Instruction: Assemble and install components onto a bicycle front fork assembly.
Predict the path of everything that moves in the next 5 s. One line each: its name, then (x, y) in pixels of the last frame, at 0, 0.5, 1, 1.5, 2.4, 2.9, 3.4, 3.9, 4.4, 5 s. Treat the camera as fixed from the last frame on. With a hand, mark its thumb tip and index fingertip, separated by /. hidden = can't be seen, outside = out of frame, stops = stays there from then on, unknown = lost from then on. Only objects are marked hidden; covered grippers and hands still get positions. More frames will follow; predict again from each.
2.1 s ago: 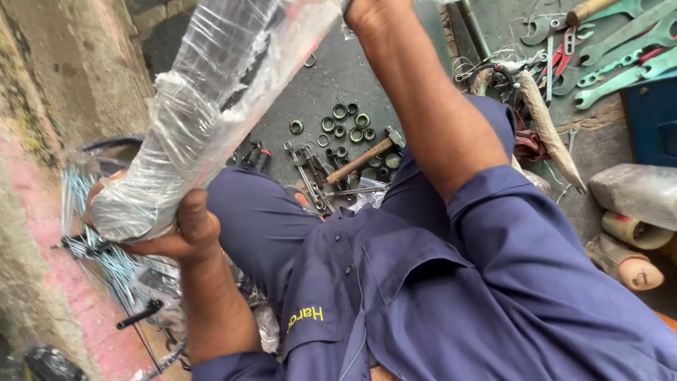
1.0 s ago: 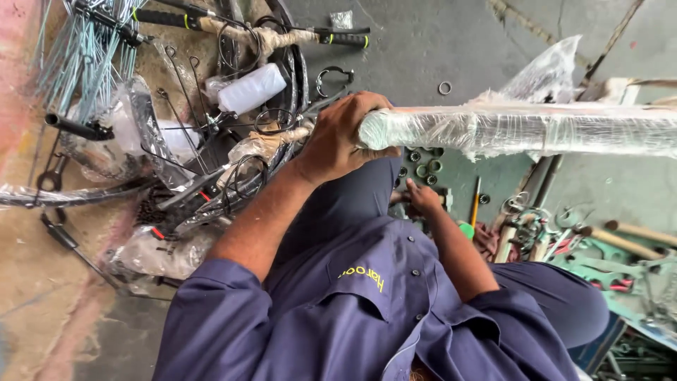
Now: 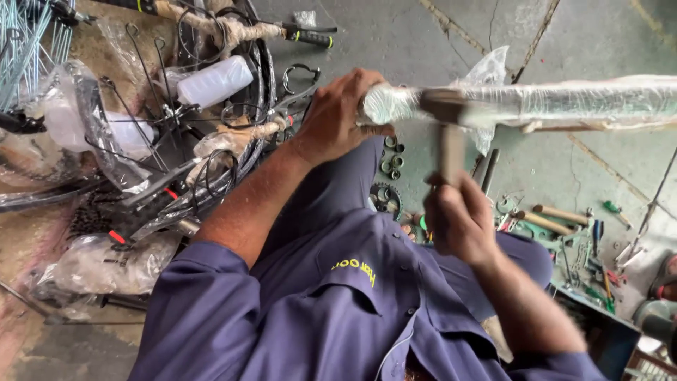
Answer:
plastic-wrapped bicycle frame: (529, 106) (520, 97) (530, 101) (544, 94) (526, 80) (562, 84) (521, 86) (514, 77) (522, 73) (524, 73)
wooden-handled hammer: (450, 148) (581, 149) (435, 125) (477, 127) (432, 143) (529, 128) (613, 44) (630, 40) (652, 43) (645, 44)
left hand: (398, 136)/(382, 83) (397, 134)/(379, 84) (396, 135)/(378, 85) (395, 131)/(376, 82) (397, 126)/(378, 78) (397, 127)/(376, 70) (395, 115)/(363, 91) (386, 78)/(367, 74) outside (383, 81)/(382, 79)
right hand: (445, 193)/(432, 185) (503, 192)/(488, 165) (447, 174)/(437, 166) (445, 175)/(431, 165) (433, 190)/(432, 191) (467, 155)/(502, 150) (564, 70)/(590, 72) (566, 56)/(596, 39) (581, 61)/(613, 35) (579, 63)/(602, 45)

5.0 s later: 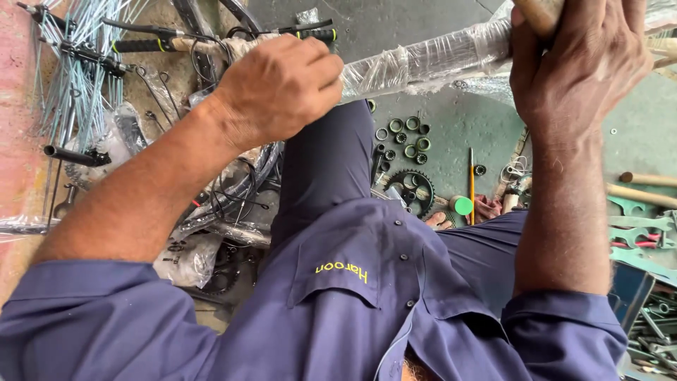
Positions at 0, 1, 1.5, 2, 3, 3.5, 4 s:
plastic-wrapped bicycle frame: (471, 51) hidden hidden (374, 95) (454, 85) (508, 68) (522, 74)
wooden-handled hammer: (540, 15) hidden hidden hidden (404, 215) stops
black headset cup with yellow-green grease: (410, 151) (410, 151) (410, 151) (410, 151) hidden hidden (367, 120)

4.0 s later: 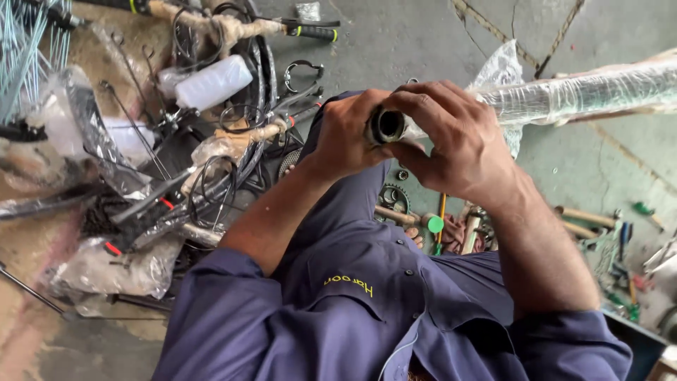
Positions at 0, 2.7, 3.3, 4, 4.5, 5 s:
plastic-wrapped bicycle frame: (561, 97) (375, 125) (429, 119) (464, 125) (466, 113) (629, 94)
large steel open-ended spanner: hidden hidden hidden (341, 201) (457, 181) (514, 223)
black headset cup with yellow-green grease: (388, 124) (401, 115) (409, 110) (404, 123) (414, 102) (429, 108)
left hand: (411, 150)/(394, 97) (411, 143)/(390, 114) (419, 143)/(391, 111) (405, 133)/(393, 110) (425, 132)/(404, 101) (434, 137)/(410, 104)
right hand: (391, 148)/(394, 101) (451, 165)/(475, 151) (348, 193)/(354, 183) (351, 191)/(359, 179) (459, 154)/(452, 153) (486, 262)/(509, 225)

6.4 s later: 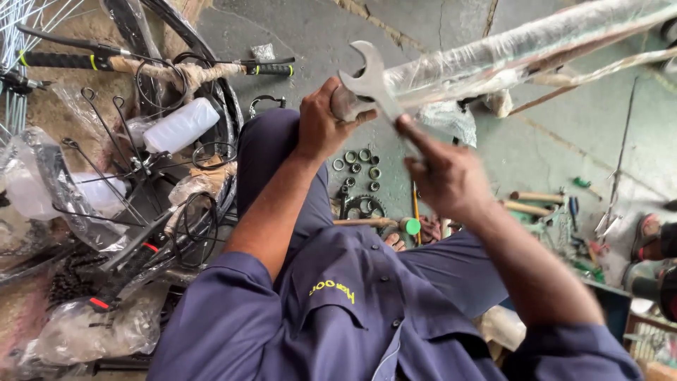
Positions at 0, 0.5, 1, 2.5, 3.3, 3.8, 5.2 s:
plastic-wrapped bicycle frame: (508, 55) (512, 63) (515, 67) (501, 60) (520, 65) (516, 77) (463, 110)
large steel open-ended spanner: (394, 111) (395, 118) (410, 119) (398, 122) (423, 150) (367, 214) (368, 205)
left hand: (379, 115)/(352, 92) (383, 116)/(359, 92) (385, 120)/(359, 98) (385, 113)/(359, 89) (384, 117)/(361, 93) (385, 122)/(366, 100) (372, 101)/(384, 104)
right hand: (409, 164)/(406, 120) (437, 158)/(435, 137) (431, 153)/(428, 107) (443, 149)/(434, 133) (415, 179)/(407, 157) (371, 220)/(365, 208) (568, 103)/(555, 102)

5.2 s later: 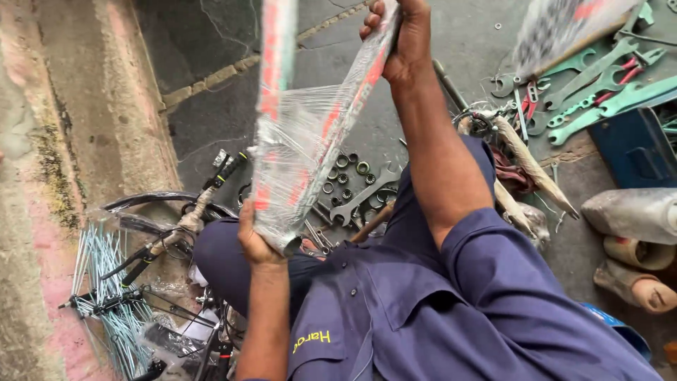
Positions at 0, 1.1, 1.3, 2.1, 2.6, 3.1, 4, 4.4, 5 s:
plastic-wrapped bicycle frame: (312, 122) hidden hidden hidden (260, 135) (280, 135) (276, 150) (274, 157) (287, 140)
large steel open-ended spanner: (366, 194) (366, 194) (366, 194) (366, 194) (366, 194) (366, 194) (372, 232) (387, 230) (390, 229)
black headset cup with yellow-green grease: (342, 161) (342, 161) (342, 161) (342, 161) (308, 186) (233, 242) (252, 224) (259, 217) (268, 197)
left hand: (245, 203)/(264, 183) (256, 220)/(298, 207) (254, 220)/(243, 207) unknown

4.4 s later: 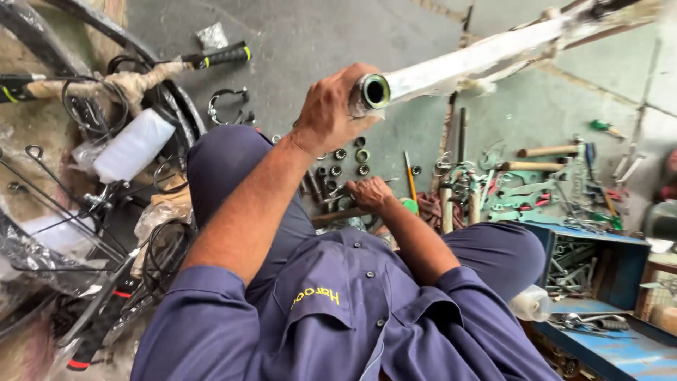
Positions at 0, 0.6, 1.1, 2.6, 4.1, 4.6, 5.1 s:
plastic-wrapped bicycle frame: (487, 55) (496, 53) (487, 57) (482, 60) (482, 59) (460, 76) (452, 76)
large steel open-ended spanner: (349, 193) (360, 192) (519, 207) (497, 160) (418, 106) (474, 113) (463, 128)
left hand: (379, 118)/(375, 78) (384, 111)/(376, 73) (382, 109)/(375, 74) (381, 108)/(375, 72) (387, 104)/(379, 76) stops
right hand: (358, 192)/(357, 187) (367, 199)/(366, 191) (470, 255)/(461, 202) (482, 169)/(472, 163) (424, 165)/(445, 123) (433, 167)/(462, 136) (440, 167)/(473, 143)

